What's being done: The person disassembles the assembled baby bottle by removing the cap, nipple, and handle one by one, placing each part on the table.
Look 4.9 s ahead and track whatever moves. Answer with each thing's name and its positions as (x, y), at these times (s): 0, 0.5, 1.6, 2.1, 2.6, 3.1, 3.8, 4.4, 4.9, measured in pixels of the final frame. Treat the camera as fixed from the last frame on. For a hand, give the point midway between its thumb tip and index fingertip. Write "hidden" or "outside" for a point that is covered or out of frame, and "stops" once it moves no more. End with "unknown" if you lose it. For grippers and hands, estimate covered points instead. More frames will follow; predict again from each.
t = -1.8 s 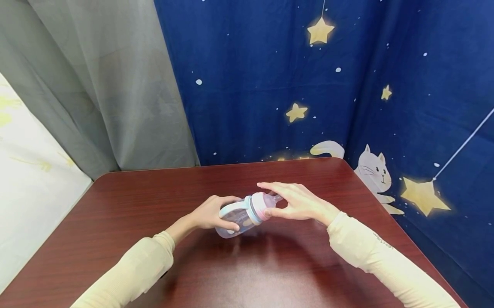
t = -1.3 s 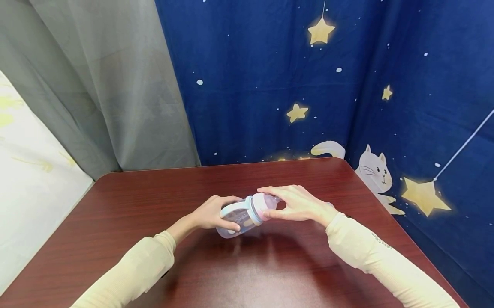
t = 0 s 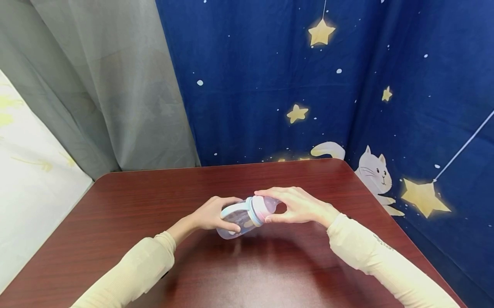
pink nipple collar with straw: (264, 207) (265, 207) (268, 205) (274, 194) (279, 180) (289, 165) (300, 171) (305, 183) (304, 195)
right hand: (257, 208) (256, 207) (260, 208) (265, 197) (270, 182) (280, 168) (291, 172) (296, 185) (296, 197)

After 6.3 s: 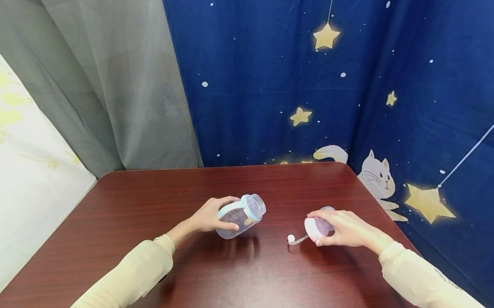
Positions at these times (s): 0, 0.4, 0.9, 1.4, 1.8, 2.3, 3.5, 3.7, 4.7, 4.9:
pink nipple collar with straw: (316, 228) (317, 237) (319, 247) (319, 252) (320, 253) stops
right hand: (309, 231) (309, 239) (310, 250) (311, 257) (312, 259) (312, 261) (276, 210) (268, 210) (259, 215) (260, 216)

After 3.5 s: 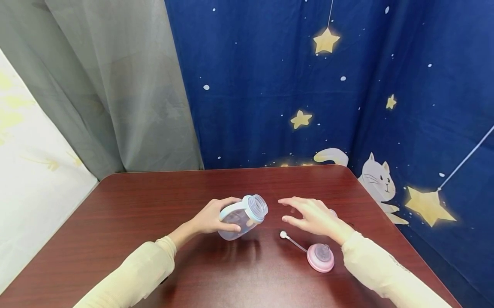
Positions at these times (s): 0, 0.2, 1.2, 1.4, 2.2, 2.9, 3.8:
white bottle handle ring: (253, 209) (255, 209) (256, 210) (257, 210) (266, 202) (277, 193) (280, 171)
right hand: (277, 212) (268, 211) (260, 217) (261, 217) (268, 211) (280, 202) (283, 181)

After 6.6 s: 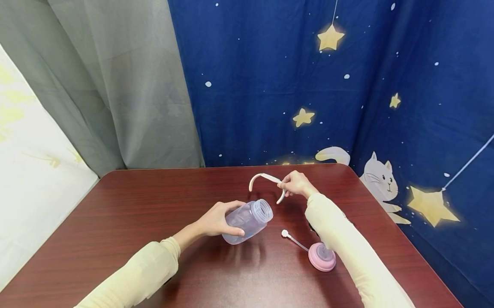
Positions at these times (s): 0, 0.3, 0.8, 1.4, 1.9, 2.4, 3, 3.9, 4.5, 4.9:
white bottle handle ring: (270, 178) (271, 182) (271, 187) stops
right hand: (276, 188) (276, 191) (276, 196) (277, 198) (277, 199) (277, 196) (282, 186) (285, 182) (291, 176) (295, 173)

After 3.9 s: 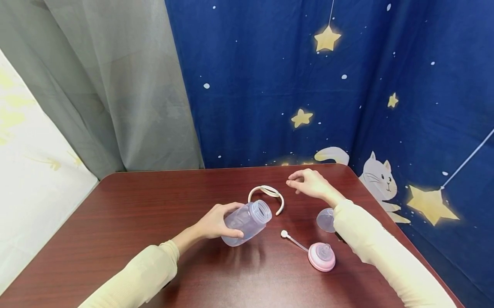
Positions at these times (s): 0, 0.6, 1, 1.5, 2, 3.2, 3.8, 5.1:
right hand: (284, 182) (289, 176) (293, 173) (293, 174) (294, 178) (290, 195) stops

